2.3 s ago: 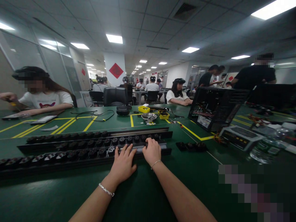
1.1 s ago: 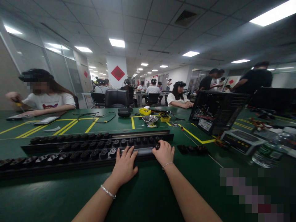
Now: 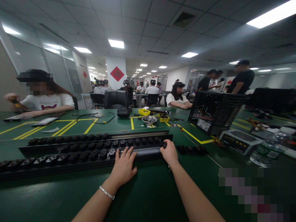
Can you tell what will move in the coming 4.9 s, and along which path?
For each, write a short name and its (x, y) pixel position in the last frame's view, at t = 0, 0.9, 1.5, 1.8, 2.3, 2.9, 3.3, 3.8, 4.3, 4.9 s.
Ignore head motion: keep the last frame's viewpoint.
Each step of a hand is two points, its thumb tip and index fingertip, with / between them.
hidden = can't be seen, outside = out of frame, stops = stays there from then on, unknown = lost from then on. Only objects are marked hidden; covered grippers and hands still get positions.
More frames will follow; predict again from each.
small black cooling fan: (165, 145) (167, 145) (171, 145) (171, 145) (173, 145) (179, 146) (178, 146) (181, 148) stops
right hand: (163, 148)/(164, 142) (166, 148)/(165, 143) (169, 147)/(168, 143) (170, 147)/(169, 143) (171, 147)/(170, 143) (177, 148)/(176, 144) (178, 148)/(176, 142) (164, 143)/(161, 139) (154, 149)/(151, 145) (154, 149)/(151, 145)

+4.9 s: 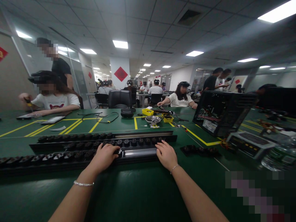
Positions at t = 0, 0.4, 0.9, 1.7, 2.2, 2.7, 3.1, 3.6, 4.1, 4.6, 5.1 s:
small black cooling fan: (118, 152) (121, 151) (123, 151) (128, 150) (128, 151) (130, 150) (130, 150) (133, 150) (134, 151) (136, 151) (138, 150)
left hand: (116, 154)/(120, 148) (118, 154)/(122, 149) (121, 154)/(124, 148) (126, 154)/(129, 147) (128, 154)/(129, 147) (130, 155)/(130, 146) (130, 155)/(130, 146) (131, 156)/(132, 146) (130, 160)/(133, 147) stops
right hand: (158, 149)/(155, 145) (158, 149)/(155, 145) (158, 149)/(155, 145) (158, 149)/(154, 145) (158, 149)/(155, 145) (158, 149)/(155, 145) (158, 149)/(154, 145) (138, 164)/(132, 157) (140, 162)/(136, 157) (142, 161)/(138, 157) (144, 161)/(140, 157)

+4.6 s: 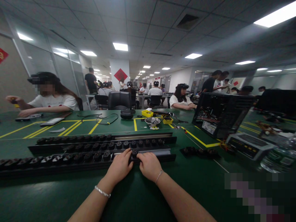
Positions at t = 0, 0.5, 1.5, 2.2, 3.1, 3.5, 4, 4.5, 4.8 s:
small black cooling fan: (135, 152) (137, 152) (140, 152) (144, 152) (145, 152) (146, 152) (147, 152) stops
right hand: (141, 163)/(137, 159) (144, 163)/(140, 159) (147, 161)/(143, 158) (149, 160)/(147, 158) (143, 153)/(144, 149) (144, 153)/(145, 150) (146, 153)/(146, 150) stops

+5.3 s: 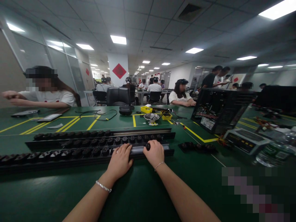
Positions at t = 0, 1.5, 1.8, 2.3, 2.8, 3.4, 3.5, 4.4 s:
small black cooling fan: (148, 146) (168, 142) (169, 143) (170, 142) (179, 143) (183, 144) (183, 144) hidden
left hand: (130, 159)/(132, 146) (131, 159)/(133, 146) (130, 159)/(132, 146) (130, 159)/(132, 146) (131, 159)/(132, 146) (131, 159)/(132, 146) (131, 159)/(132, 146) (122, 147)/(122, 142)
right hand: (146, 147)/(147, 145) (166, 145)/(166, 139) (167, 145)/(168, 139) (169, 145)/(170, 139) (176, 145)/(176, 141) (182, 146)/(181, 141) (182, 146)/(181, 142) (181, 143)/(178, 142)

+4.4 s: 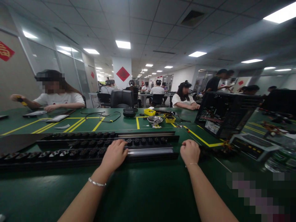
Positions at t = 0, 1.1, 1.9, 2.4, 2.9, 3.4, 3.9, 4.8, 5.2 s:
small black cooling fan: hidden (115, 151) (120, 150) (122, 150) (127, 150) (132, 150) (132, 151) (138, 150) (138, 150)
left hand: (127, 149)/(127, 143) (117, 153)/(115, 150) (121, 153)/(119, 150) (124, 153)/(122, 148) (129, 153)/(126, 146) (133, 154)/(129, 146) (136, 162)/(129, 147) (137, 163)/(134, 148) (138, 162)/(134, 148)
right hand: (185, 146)/(182, 145) (164, 149)/(161, 146) (164, 149)/(161, 146) (164, 149)/(161, 147) (164, 149)/(161, 146) (164, 149)/(161, 146) (164, 148)/(161, 146) (146, 154)/(142, 152) (145, 160)/(140, 154)

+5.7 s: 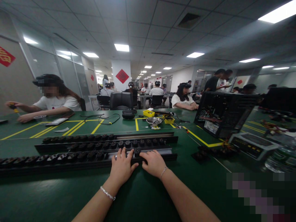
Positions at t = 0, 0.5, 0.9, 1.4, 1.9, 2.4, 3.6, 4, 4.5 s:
small black cooling fan: (137, 152) (143, 153) (145, 151) (144, 151) (146, 151) (146, 150) (155, 149) (158, 148) (163, 148)
right hand: (144, 162)/(139, 156) (147, 159)/(146, 155) (144, 153)/(146, 156) (142, 153)/(143, 148) (145, 152)/(145, 149) (144, 151)/(146, 149) (153, 151)/(155, 147) (156, 150)/(158, 148) (160, 150)/(162, 147)

